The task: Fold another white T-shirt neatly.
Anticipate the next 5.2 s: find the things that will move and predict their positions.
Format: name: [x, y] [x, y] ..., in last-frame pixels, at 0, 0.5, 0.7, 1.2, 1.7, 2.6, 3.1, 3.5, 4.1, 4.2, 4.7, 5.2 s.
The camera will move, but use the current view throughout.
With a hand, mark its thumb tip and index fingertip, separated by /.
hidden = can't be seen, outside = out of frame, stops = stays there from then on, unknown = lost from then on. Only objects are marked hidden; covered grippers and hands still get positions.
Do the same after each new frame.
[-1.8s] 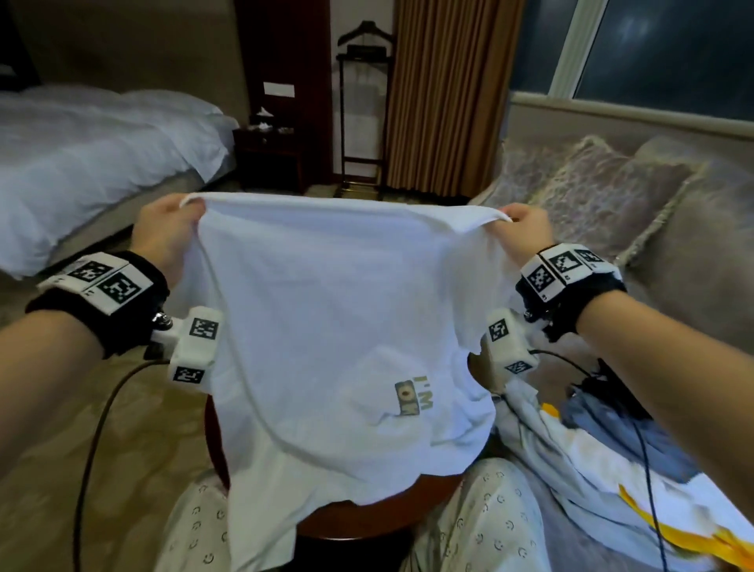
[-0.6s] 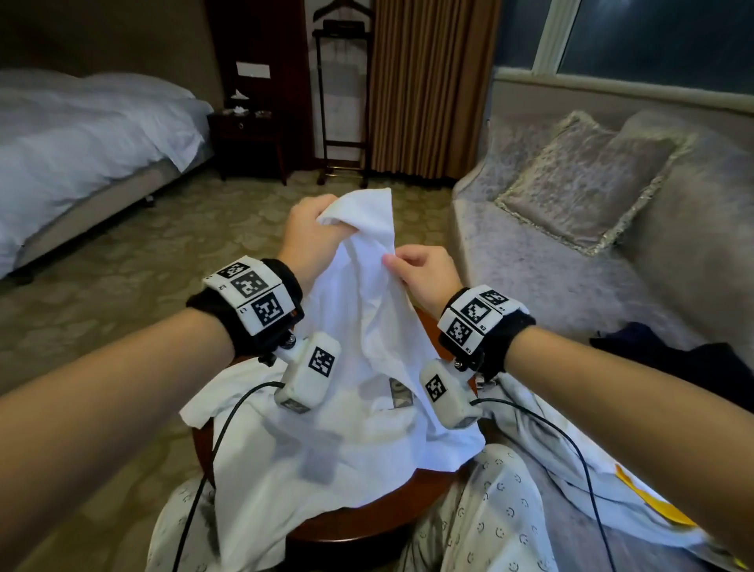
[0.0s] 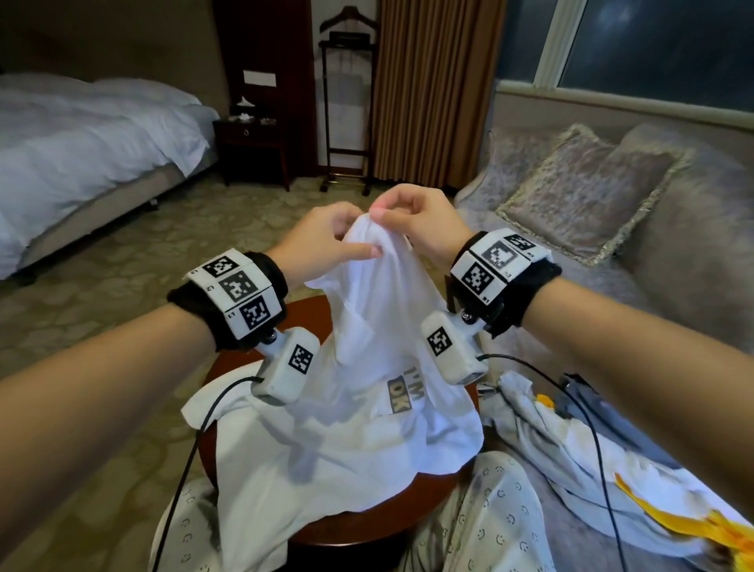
white T-shirt with "I'M OK" print: [359, 389] [344, 384] [342, 369] [343, 341] [295, 372] [332, 283] [331, 363] [353, 404] [353, 428] [352, 428] [353, 440] [356, 423]
left hand: [381, 252]/[370, 230] [376, 189]/[368, 197] [363, 167]/[353, 176] [304, 146]/[301, 150] [285, 117]/[294, 117] [2, 9]/outside outside [184, 228]/[182, 233] [263, 313]/[250, 299] [293, 318]/[286, 298] [323, 388]/[316, 345] [330, 365]/[321, 327]
right hand: [372, 212]/[376, 213] [374, 336]/[380, 282] [408, 304]/[403, 310] [484, 233]/[468, 235] [311, 385]/[344, 329] [501, 66]/[501, 70] outside [455, 241]/[470, 252] [413, 311]/[424, 309] [399, 322]/[413, 309] [381, 374]/[393, 332] [381, 356]/[392, 316]

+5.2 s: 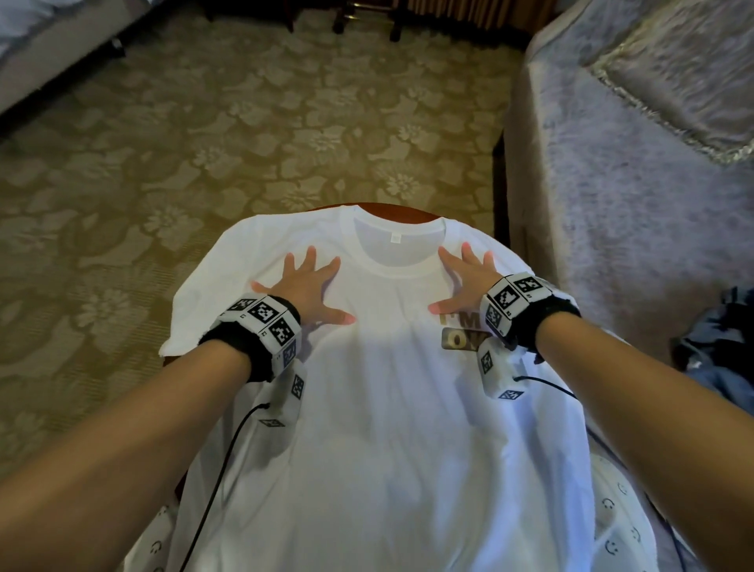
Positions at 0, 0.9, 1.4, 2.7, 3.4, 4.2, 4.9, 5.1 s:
white T-shirt with "I'M OK" print: [389, 401] [393, 400] [379, 423] [370, 479] [375, 403] [372, 392] [366, 399] [363, 401]
left hand: [354, 320]/[339, 257] [365, 359]/[329, 302] [248, 510]/[175, 455] [254, 456]/[243, 409] [317, 372]/[295, 334] [443, 324]/[426, 278] [370, 263]/[374, 283] [399, 273]/[378, 291]
right hand: [428, 308]/[445, 245] [551, 351]/[574, 391] [509, 538]/[521, 528] [498, 493]/[510, 430] [462, 381]/[478, 341] [551, 332]/[555, 363] [419, 368]/[411, 336] [436, 362]/[441, 336]

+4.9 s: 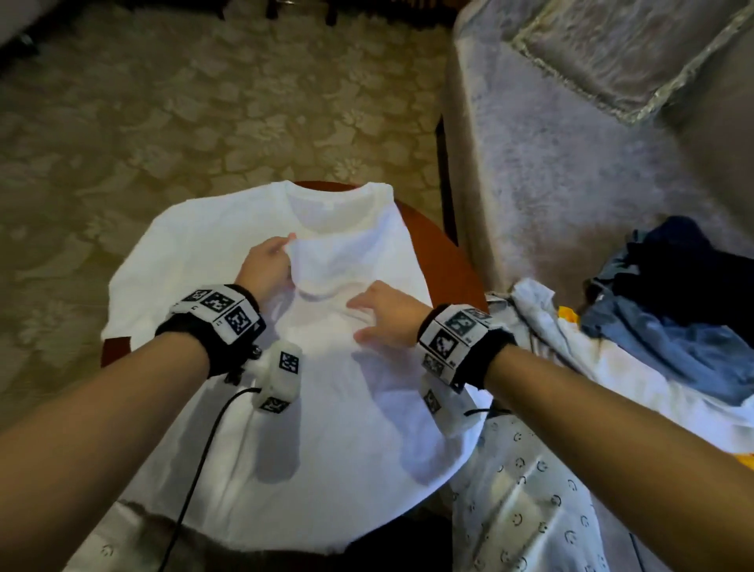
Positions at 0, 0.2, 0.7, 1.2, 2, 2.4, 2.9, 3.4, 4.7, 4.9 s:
white T-shirt with "I'M OK" print: [309, 360] [307, 362] [311, 362] [248, 370] [259, 367] [286, 359] [321, 360] [306, 360] [297, 371] [297, 369]
left hand: [299, 234]/[306, 253] [327, 240]/[314, 262] [313, 267]/[307, 256] [203, 200]/[192, 169] [137, 254]/[144, 255] [169, 256]/[170, 256] [225, 253]/[206, 261] [170, 258]/[187, 250] [227, 234]/[226, 226] [263, 227]/[270, 214]
right hand: [353, 325]/[347, 299] [369, 318]/[374, 295] [462, 424]/[466, 402] [237, 408]/[237, 378] [323, 253]/[360, 249] [381, 257]/[388, 252] [359, 223]/[363, 204] [316, 209]/[320, 209] [266, 230]/[290, 228] [283, 225]/[293, 220]

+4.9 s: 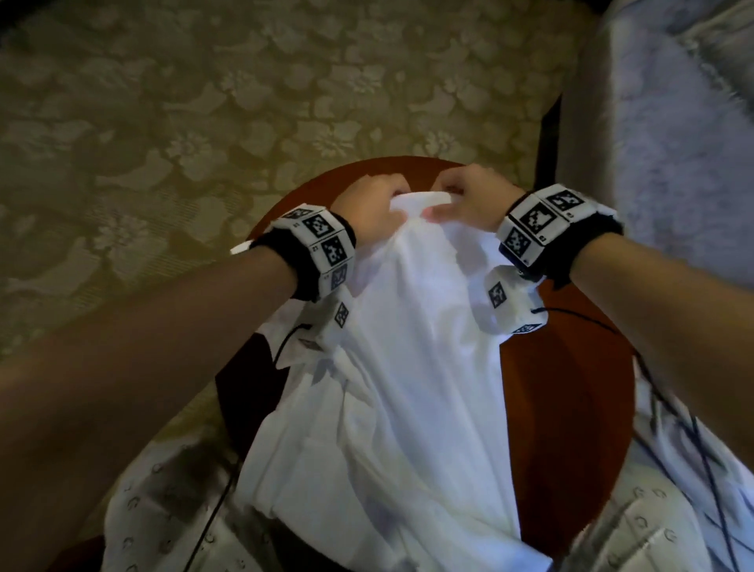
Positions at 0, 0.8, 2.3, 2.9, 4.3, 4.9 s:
white T-shirt with "I'M OK" print: [401, 372] [399, 361] [418, 354] [438, 398] [437, 422] [430, 428]
left hand: [401, 207]/[407, 193] [378, 195]/[353, 198] [413, 253]/[416, 200] [489, 423]/[501, 395] [493, 475]/[495, 470] [393, 478]/[395, 463]
right hand: [423, 210]/[433, 206] [470, 202]/[495, 215] [482, 253]/[497, 197] [527, 428]/[549, 436] [566, 543]/outside [464, 446]/[469, 410]

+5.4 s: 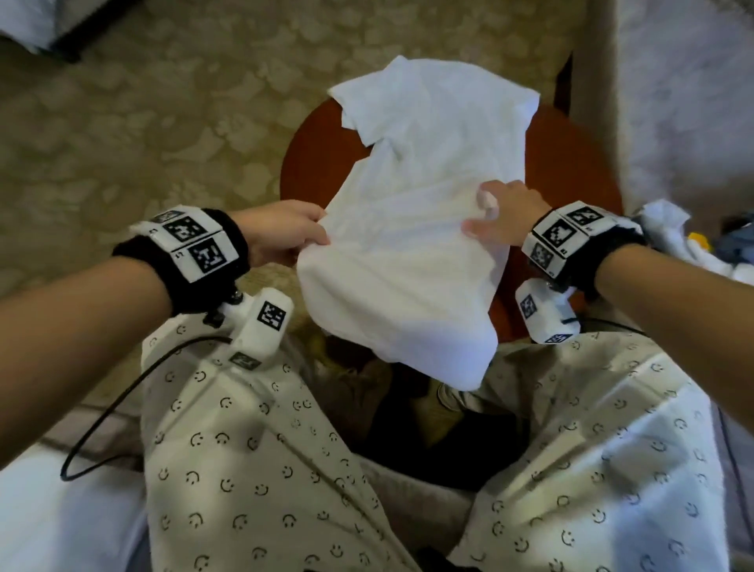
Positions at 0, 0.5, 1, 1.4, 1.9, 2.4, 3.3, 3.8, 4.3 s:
white T-shirt with "I'M OK" print: [424, 218] [403, 214] [415, 216] [423, 206] [419, 207] [470, 217] [471, 222] [458, 222] [456, 223]
left hand: [329, 244]/[342, 240] [314, 259]/[318, 262] [365, 199]/[338, 218] [368, 160]/[359, 165] [352, 185]/[345, 168] [407, 173]/[409, 162] [429, 250]/[423, 250] [367, 233]/[365, 240] [393, 258]/[390, 262]
right hand: [464, 224]/[482, 197] [445, 211]/[441, 182] [491, 165]/[513, 160] [481, 193]/[491, 196] [491, 200]/[495, 207] [569, 183]/[567, 189] [479, 246]/[501, 221] [472, 251]/[497, 235] [510, 250]/[518, 252]

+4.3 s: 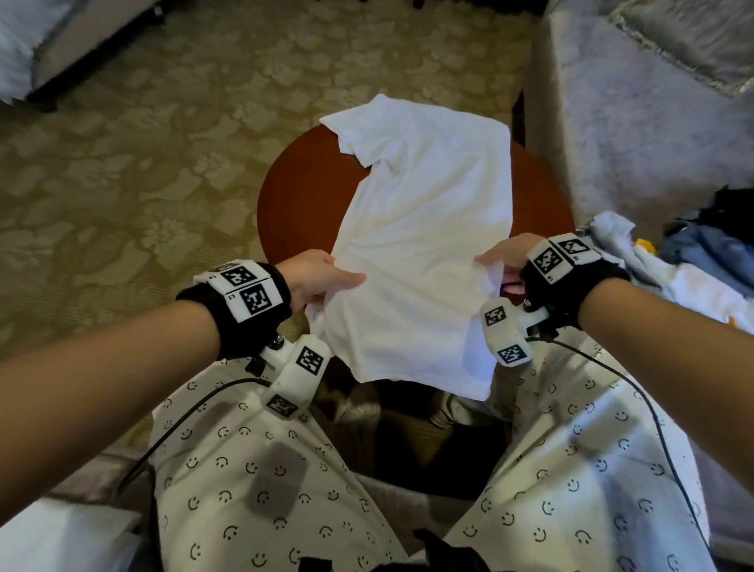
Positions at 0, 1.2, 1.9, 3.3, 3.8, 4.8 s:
left hand: [365, 278]/[363, 281] [370, 218]/[357, 231] [342, 198]/[337, 200] [359, 178]/[347, 188] [356, 162]/[346, 163] [333, 141]/[357, 122]
right hand: [473, 264]/[482, 266] [445, 225]/[468, 208] [430, 241]/[475, 189] [429, 194]/[450, 173] [418, 184]/[438, 166] [416, 171]/[435, 158]

